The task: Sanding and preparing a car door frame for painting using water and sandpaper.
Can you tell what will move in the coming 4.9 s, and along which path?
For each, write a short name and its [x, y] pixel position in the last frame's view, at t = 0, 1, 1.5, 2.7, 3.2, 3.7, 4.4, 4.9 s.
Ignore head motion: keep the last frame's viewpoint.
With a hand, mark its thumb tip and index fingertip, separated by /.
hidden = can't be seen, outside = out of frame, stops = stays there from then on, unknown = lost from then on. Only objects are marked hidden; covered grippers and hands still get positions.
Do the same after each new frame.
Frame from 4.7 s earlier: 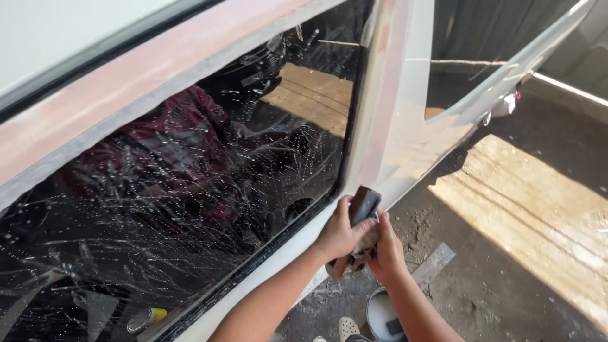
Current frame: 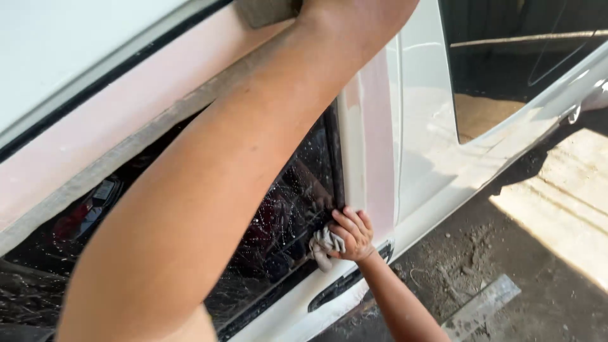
sanding block wrapped in dark sandpaper: [280, 8] outside outside [166, 90] [227, 47] [231, 39] [236, 29] outside
left hand: [304, 5]/[299, 7] outside outside [239, 46]/outside [281, 6]/outside unknown
right hand: [324, 247]/[331, 225] [328, 245]/[338, 222] [329, 243]/[338, 220] [330, 241]/[344, 222] [332, 242]/[346, 223] [332, 240]/[345, 221] stops

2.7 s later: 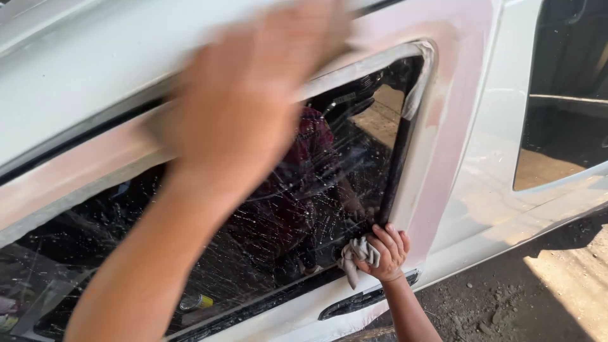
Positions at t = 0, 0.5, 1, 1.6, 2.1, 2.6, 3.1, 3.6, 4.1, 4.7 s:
sanding block wrapped in dark sandpaper: [249, 84] [304, 54] [308, 48] [313, 40] [354, 19] [459, 22] [460, 28] [447, 285] [363, 309] [378, 299]
crumpled grey rag: [358, 257] [358, 260] [359, 257] [359, 259] [358, 255] [358, 256] [361, 252] [362, 256] [383, 261] [360, 260]
left hand: [312, 55]/outside [355, 25]/outside unknown
right hand: [354, 253]/[371, 236] [356, 254]/[372, 238] [357, 252]/[372, 235] [357, 255]/[370, 237] [356, 252]/[368, 233] [357, 251]/[369, 233] [356, 253]/[369, 234] [399, 247]/[393, 232] [393, 270]/[387, 253] [381, 313]/[402, 291]

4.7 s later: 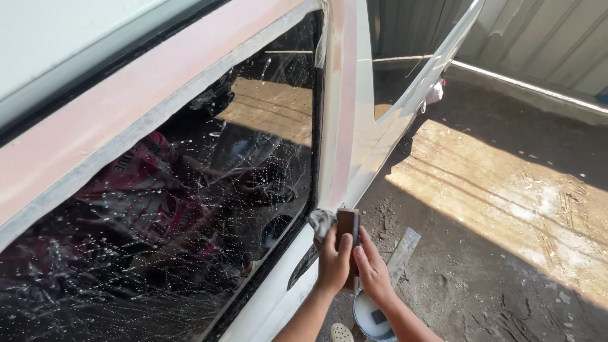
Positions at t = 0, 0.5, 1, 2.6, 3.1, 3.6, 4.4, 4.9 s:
sanding block wrapped in dark sandpaper: [348, 242] [366, 121] [362, 33] outside outside outside outside outside
crumpled grey rag: [321, 223] [294, 237] [308, 266] [302, 269] [302, 270] [300, 270] [297, 271] [317, 171]
left hand: [350, 237]/[345, 228] [309, 260]/[304, 247] [302, 280]/[292, 280] [303, 283]/[291, 259] [301, 284]/[289, 260] unknown
right hand: [355, 249]/[359, 227] [353, 132]/[386, 103] [354, 57]/[378, 20] outside outside outside outside outside

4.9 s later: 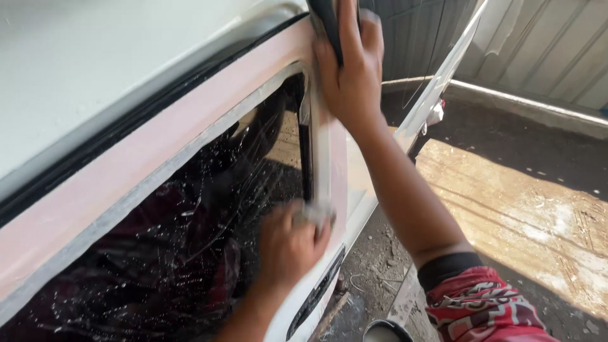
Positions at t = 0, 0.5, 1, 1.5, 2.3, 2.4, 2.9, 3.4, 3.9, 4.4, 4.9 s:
sanding block wrapped in dark sandpaper: [331, 24] [359, 114] [348, 72] [334, 72] [338, 38] [339, 34] [341, 51] [347, 45] [340, 27] [278, 28] [213, 50]
crumpled grey rag: [315, 215] [332, 198] [347, 182] [351, 212] [350, 211] [349, 208] [349, 209] [347, 210] [349, 208] [345, 210] [344, 215]
left hand: [331, 223]/[316, 232] [352, 25]/[350, 31] [349, 196]/[338, 195] [352, 219]/[349, 212] [351, 217]/[346, 209] [351, 216]/[345, 207] [350, 215]/[345, 203] [350, 216]/[346, 204] [350, 215]/[345, 207] [346, 218]/[342, 210] [347, 221]/[343, 211]
right hand: [322, 41]/outside [347, 131]/[376, 102] [340, 95]/[364, 54] [333, 101]/[351, 63] unknown

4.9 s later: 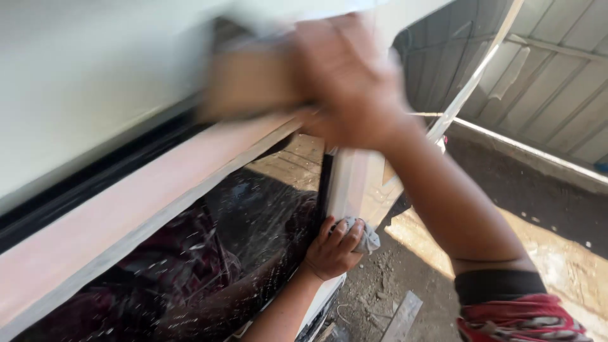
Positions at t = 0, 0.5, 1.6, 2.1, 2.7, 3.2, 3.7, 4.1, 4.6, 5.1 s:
sanding block wrapped in dark sandpaper: [271, 74] [318, 31] [356, 62] [369, 105] [361, 87] [320, 39] [324, 49] [361, 141] [343, 141] [342, 100]
crumpled grey rag: [362, 235] [362, 239] [361, 243] [360, 239] [359, 242] [357, 242] [355, 246] stops
left hand: [364, 241]/[361, 231] [363, 244]/[360, 232] [360, 249]/[359, 237] [359, 249]/[356, 242] [359, 249]/[354, 241] [357, 251]/[355, 240] [356, 253]/[353, 239] [354, 254]/[349, 246] stops
right hand: [289, 110]/[299, 30] [325, 66]/[359, 13] [342, 88]/[369, 48] [358, 119]/[393, 74] [351, 114]/[382, 72] [313, 85]/[341, 28] [325, 75]/[353, 32] [351, 153]/[382, 120] [337, 149]/[362, 115] [337, 127]/[368, 90]

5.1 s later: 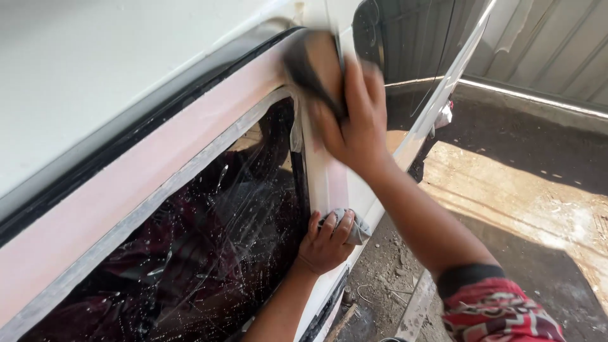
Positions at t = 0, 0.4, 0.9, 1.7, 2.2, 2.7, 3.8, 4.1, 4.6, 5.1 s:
sanding block wrapped in dark sandpaper: [318, 72] [339, 133] [363, 183] [398, 294] [400, 297] [408, 309] [401, 292] [389, 299] [385, 306] [362, 297]
crumpled grey rag: [352, 225] [349, 229] [344, 225] [298, 173] [244, 114] hidden [363, 285] [361, 293] [359, 294] [344, 312]
right hand: [317, 104]/[346, 57] [330, 137]/[361, 100] [362, 198]/[380, 168] [396, 305]/[409, 280] [399, 310]/[409, 286] [404, 314]/[415, 290] [397, 299]/[415, 255] [391, 309]/[395, 261] [389, 319]/[393, 266] [365, 320]/[358, 268]

